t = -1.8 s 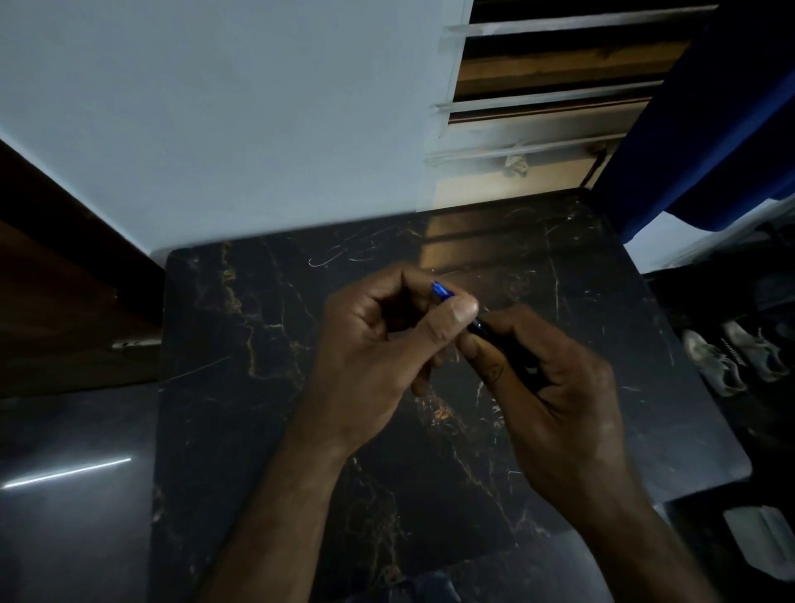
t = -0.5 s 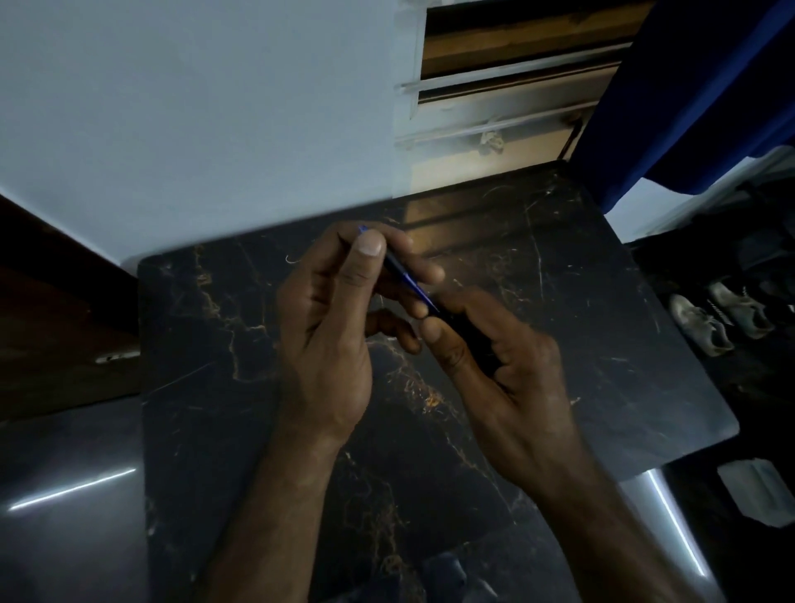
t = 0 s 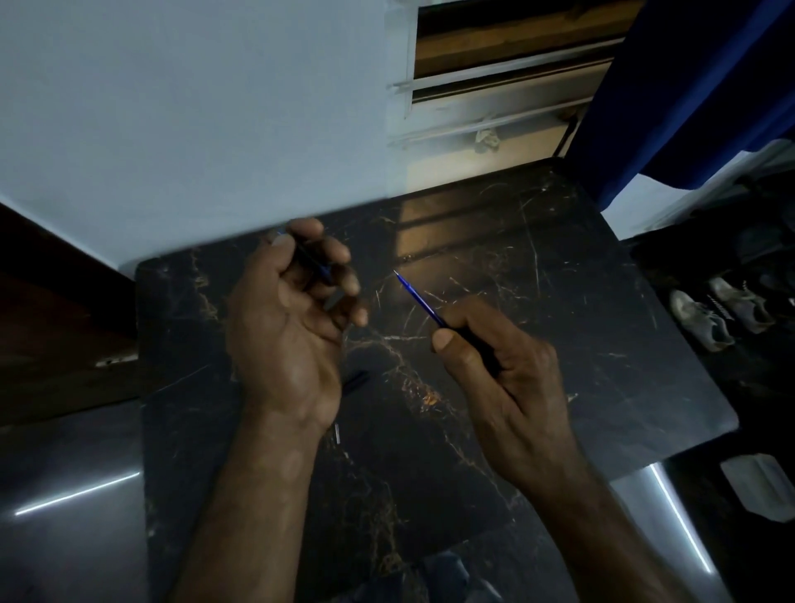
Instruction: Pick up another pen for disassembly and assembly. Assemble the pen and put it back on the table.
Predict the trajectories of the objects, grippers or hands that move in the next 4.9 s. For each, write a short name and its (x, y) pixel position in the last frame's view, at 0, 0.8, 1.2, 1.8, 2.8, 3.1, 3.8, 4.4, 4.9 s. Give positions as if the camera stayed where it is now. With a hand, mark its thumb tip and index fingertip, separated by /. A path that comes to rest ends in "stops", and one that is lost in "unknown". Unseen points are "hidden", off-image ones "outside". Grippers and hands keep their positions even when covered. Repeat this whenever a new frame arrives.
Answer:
black pen barrel: (478, 349) (496, 348) (491, 360) (462, 359) (474, 365) (472, 364) (475, 364) (480, 363) (474, 369)
pen grip section with blue tip: (311, 257) (365, 403) (369, 406) (372, 420) stops
blue ink refill: (427, 307) (461, 307) (460, 317) (410, 310) (383, 442) (383, 428) (389, 396) (389, 422) (389, 422)
blue ink refill: (337, 429) (337, 429) (337, 429) (337, 429) (337, 429) (337, 429) (337, 429) (336, 411) (336, 399)
left hand: (293, 245)/(326, 238) (376, 409)/(377, 400) (380, 407)/(377, 388) (386, 292)/(400, 289) (377, 428)/(383, 418) (377, 413)/(381, 403) (392, 381)/(381, 367) (364, 360)/(360, 363) (342, 395)/(331, 405)
right hand: (444, 328)/(441, 357) (470, 331)/(460, 359) (461, 345)/(451, 367) (435, 343)/(424, 364) (443, 350)/(430, 365) (442, 350)/(428, 365) (447, 346)/(433, 363) (450, 350)/(438, 367) (458, 363)/(431, 368)

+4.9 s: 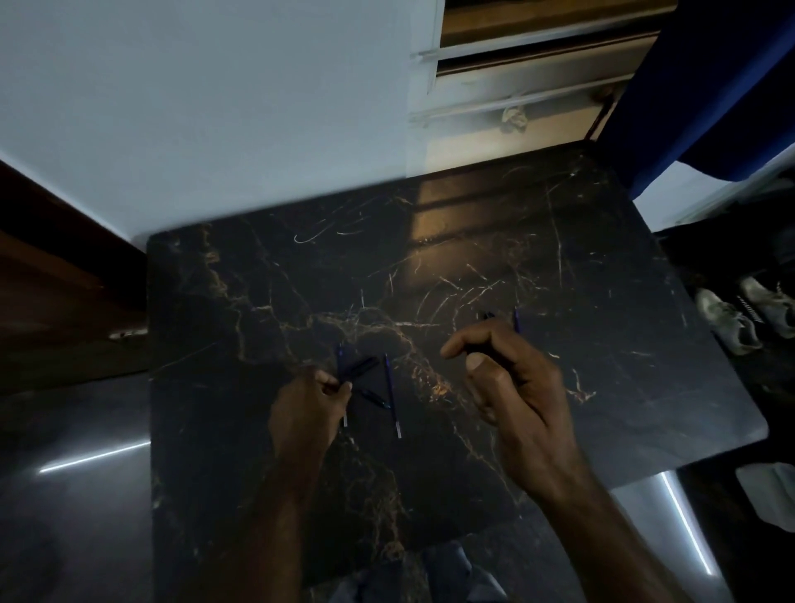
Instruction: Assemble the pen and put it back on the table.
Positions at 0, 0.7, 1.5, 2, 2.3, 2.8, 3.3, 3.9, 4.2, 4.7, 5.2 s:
black pen barrel: (492, 362) (496, 387) (527, 355) (521, 350) (506, 341) (495, 344) (499, 358) (518, 338) (548, 321) (559, 329) (570, 336)
left hand: (350, 380)/(338, 389) (379, 262)/(381, 267) (482, 287)/(471, 272) (461, 240)/(476, 242) (446, 236)/(454, 239) (370, 357)/(379, 344) (376, 402)/(381, 389) (400, 212)/(400, 169) (425, 155)/(435, 108) unknown
right hand: (475, 354)/(445, 359) (481, 360)/(467, 336) (501, 343)/(506, 312) (488, 336)/(498, 311) (467, 325)/(479, 303) (464, 340)/(471, 320) (471, 354)/(478, 335) (496, 324)/(506, 306) (520, 301)/(535, 284) unknown

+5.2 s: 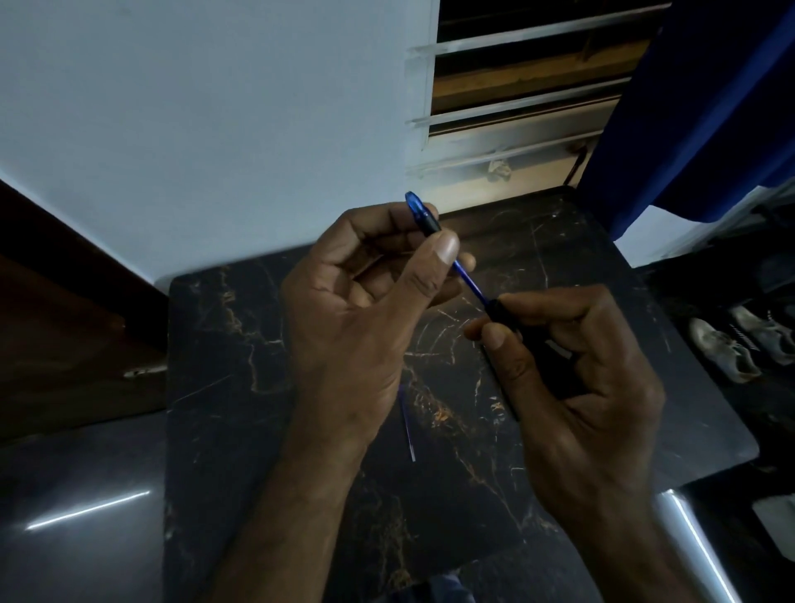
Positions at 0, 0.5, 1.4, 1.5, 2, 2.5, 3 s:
black pen barrel: (529, 341) (521, 337) (507, 332) (504, 314) (496, 286) (480, 287) (479, 280)
pen grip section with blue tip: (431, 228) (423, 226) (470, 254) (451, 244) (432, 203) (396, 202) (378, 208)
left hand: (442, 247)/(425, 223) (437, 246)/(418, 240) (460, 289)/(455, 261) (453, 281)/(444, 254) (426, 261)/(425, 234) (407, 263)/(409, 240) (404, 265)/(405, 243)
right hand: (497, 328)/(507, 313) (484, 323)/(503, 301) (516, 292)/(498, 302) (506, 318)/(512, 299) (509, 287)/(503, 277) (496, 304)/(498, 303) (540, 270)/(499, 289)

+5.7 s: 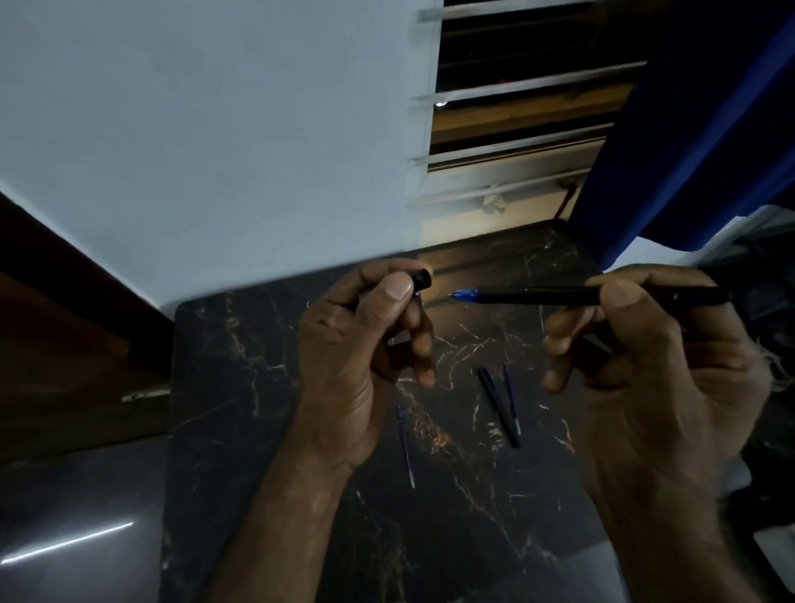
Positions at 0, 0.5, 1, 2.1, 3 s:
black pen barrel: hidden hidden (501, 321) (375, 473) (372, 472)
black pen cap: hidden hidden (395, 287) (357, 428) (354, 430)

